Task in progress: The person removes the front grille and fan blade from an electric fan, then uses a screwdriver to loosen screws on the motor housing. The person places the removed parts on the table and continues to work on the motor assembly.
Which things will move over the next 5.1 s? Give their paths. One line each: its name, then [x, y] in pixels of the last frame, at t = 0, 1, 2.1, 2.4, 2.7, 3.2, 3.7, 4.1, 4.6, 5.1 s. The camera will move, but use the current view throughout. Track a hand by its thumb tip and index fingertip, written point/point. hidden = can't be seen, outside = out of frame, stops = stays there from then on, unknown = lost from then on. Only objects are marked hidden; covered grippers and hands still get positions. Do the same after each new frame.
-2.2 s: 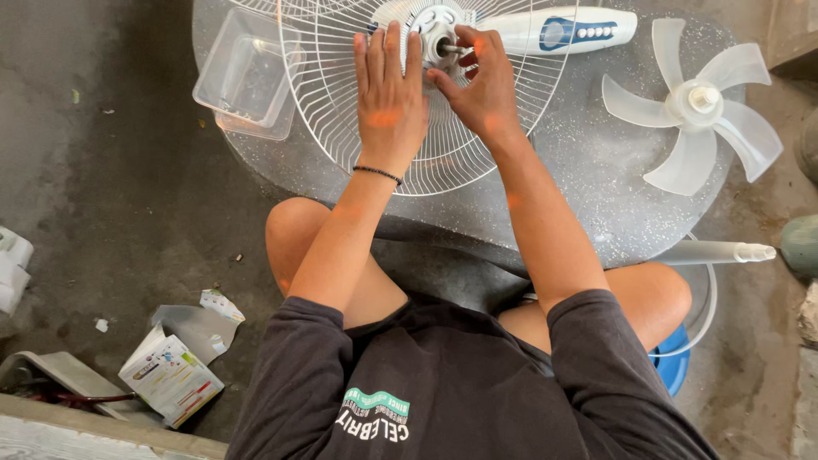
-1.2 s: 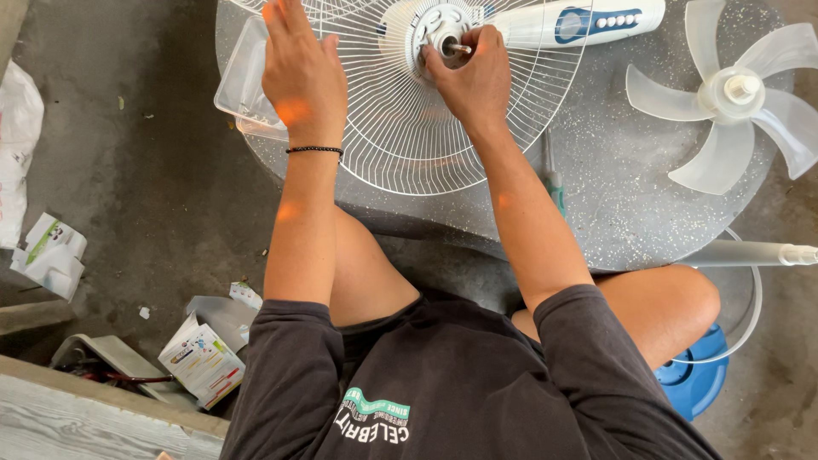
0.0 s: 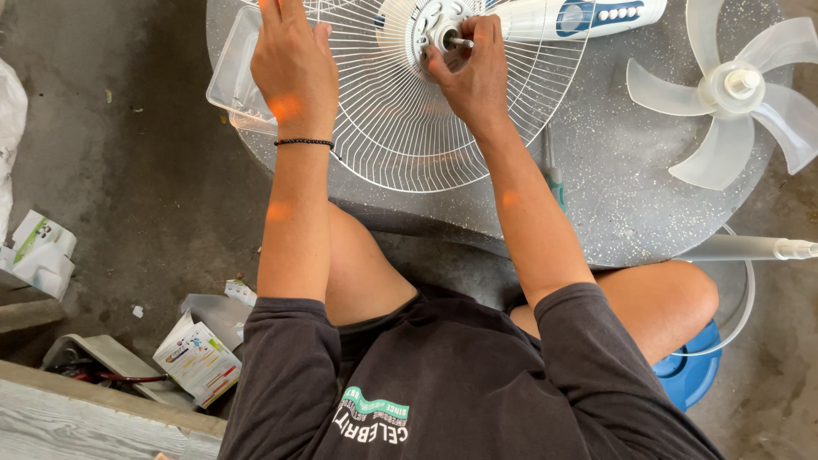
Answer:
left hand: [325, 24]/outside [325, 27]/[296, 2] [395, 64]/outside [394, 64]/outside [396, 61]/outside [394, 60]/outside [394, 58]/outside [393, 58]/outside [392, 56]/[349, 8] [390, 58]/outside
right hand: [428, 51]/[461, 30] [436, 61]/[454, 31] [430, 45]/[465, 42] [429, 47]/[462, 37] [431, 54]/[464, 30] [432, 57]/[457, 26] [432, 60]/[453, 25] [434, 62]/[453, 24] [440, 63]/[449, 16] [429, 48]/[467, 19]

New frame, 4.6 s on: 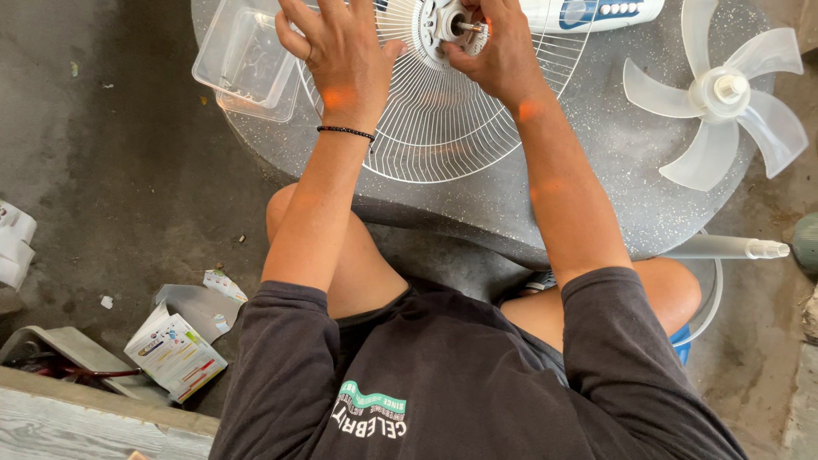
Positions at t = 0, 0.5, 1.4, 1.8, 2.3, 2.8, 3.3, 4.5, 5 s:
right hand: [448, 48]/outside [438, 31]/[479, 3] [436, 23]/[476, 16] [437, 26]/[473, 11] [441, 35]/[467, 10] [444, 46]/[456, 5] [443, 58]/[440, 21] [443, 47]/[461, 9] [461, 57]/[446, 29]

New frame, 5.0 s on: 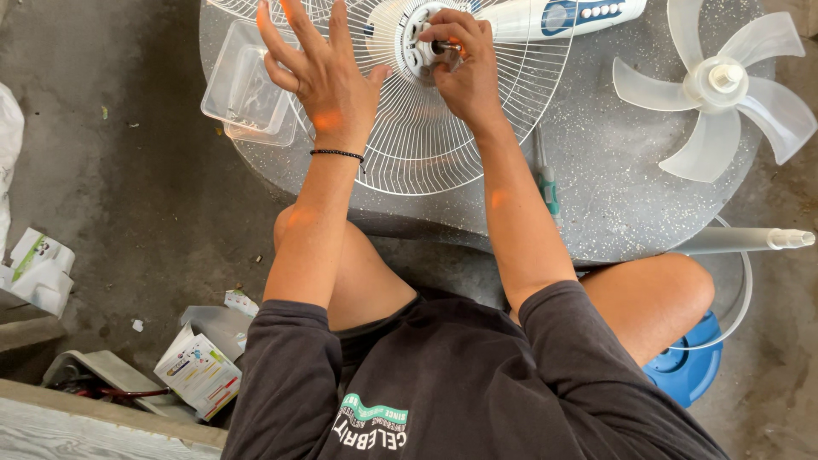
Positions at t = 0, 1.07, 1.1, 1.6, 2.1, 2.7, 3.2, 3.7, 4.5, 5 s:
right hand: [442, 65]/[423, 41] [416, 56]/[442, 26] [417, 57]/[441, 26] [428, 69]/[427, 29] [411, 63]/[457, 38] [419, 54]/[442, 26] [433, 66]/[438, 23] [413, 50]/[452, 30] [412, 44]/[446, 21] [421, 51]/[453, 22]

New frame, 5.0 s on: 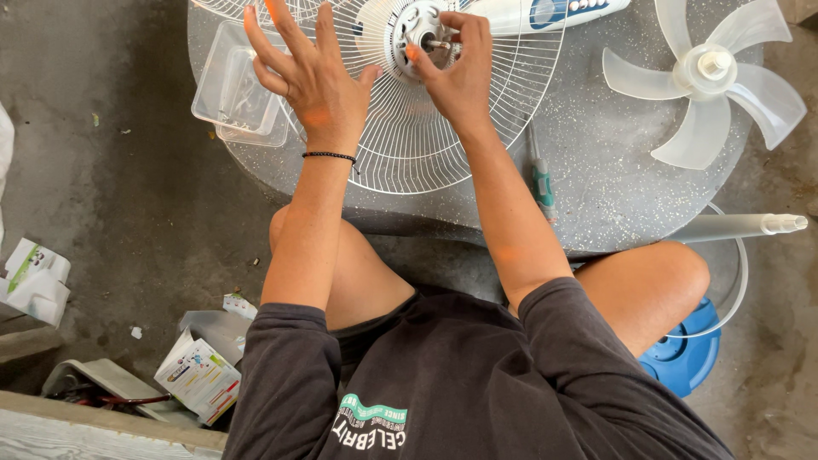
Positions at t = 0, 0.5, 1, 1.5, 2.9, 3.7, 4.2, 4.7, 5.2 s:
white plastic lock nut: [429, 42] [427, 43] [428, 43] [426, 43] [438, 35] [428, 21] [433, 33] [421, 26] [428, 28]
white wire rear fan grille: [418, 47] [418, 49] [417, 49] [416, 49] [420, 28] [411, 12] [419, 19] [411, 4] [412, 21]
left hand: [378, 69]/[323, 4] [379, 70]/outside [378, 69]/[321, 3] [377, 69]/[320, 0] [382, 59]/[325, 0] [372, 56]/outside [376, 68]/[319, 12] stops
right hand: [411, 48]/[442, 17] [429, 65]/[414, 27] [404, 50]/[439, 34] [432, 65]/[423, 23] [408, 34]/[446, 17] [422, 44]/[409, 2] [411, 39]/[426, 9] [409, 46]/[415, 4] [400, 35]/[429, 8]

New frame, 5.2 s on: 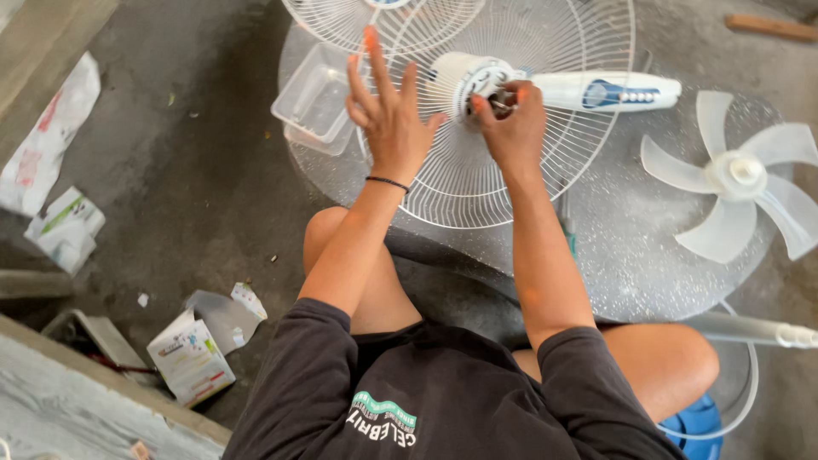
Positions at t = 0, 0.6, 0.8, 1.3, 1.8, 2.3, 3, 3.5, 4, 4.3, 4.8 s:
white plastic lock nut: [498, 101] [499, 105] [497, 106] [498, 102] [497, 103] [497, 105] [499, 110] [495, 110] [498, 113] [497, 113] [495, 121]
white wire rear fan grille: [488, 92] [494, 94] [493, 97] [491, 95] [493, 97] [492, 99] [493, 102] [494, 103] [494, 105] [493, 105] [495, 114]
right hand: [474, 101]/[503, 86] [477, 101]/[516, 92] [476, 104]/[510, 93] [475, 97]/[506, 92] [494, 114]/[481, 105] [473, 106]/[507, 92] [474, 111]/[516, 92] [477, 120]/[502, 93] [475, 115]/[515, 94] [482, 121]/[499, 96] [478, 128]/[495, 106]

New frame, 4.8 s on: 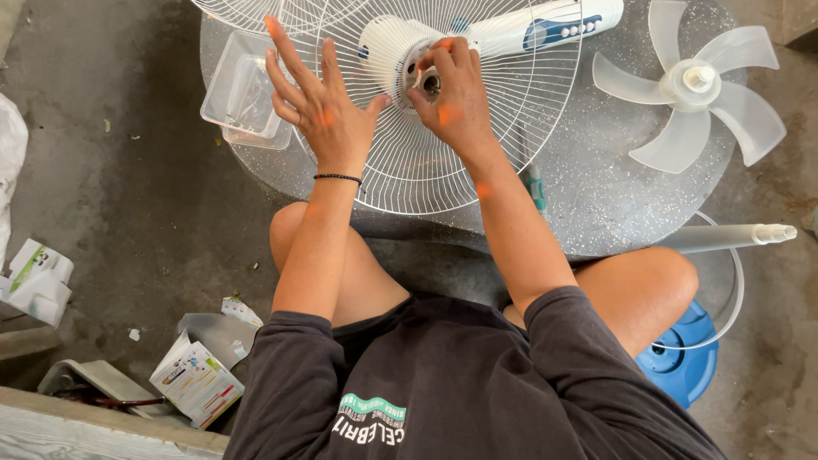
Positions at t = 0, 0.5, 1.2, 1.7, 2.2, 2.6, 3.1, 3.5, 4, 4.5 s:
white plastic lock nut: [429, 83] [440, 92] [452, 124] [460, 122] [461, 120] [464, 113] [464, 89] [465, 91] [472, 92] [482, 109]
white wire rear fan grille: [428, 74] [436, 83] [440, 105] [438, 111] [436, 108] [438, 98] [435, 74] [437, 66] [445, 75] [451, 101]
left hand: [389, 99]/[329, 47] [348, 106]/[262, 51] [320, 116]/[327, 114] [320, 131]/[327, 123] [314, 129]/[323, 120] [304, 115]/[314, 107] [291, 90]/[302, 81] [291, 85]/[302, 76] [305, 76]/[316, 69] [319, 96]/[329, 89]
right hand: [415, 94]/[424, 66] [422, 101]/[431, 76] [431, 149]/[454, 100] [450, 139]/[463, 107] [450, 138]/[463, 106] [450, 131]/[462, 95] [444, 89]/[459, 72] [442, 89]/[454, 82] [446, 92]/[455, 84] [452, 114]/[458, 99]

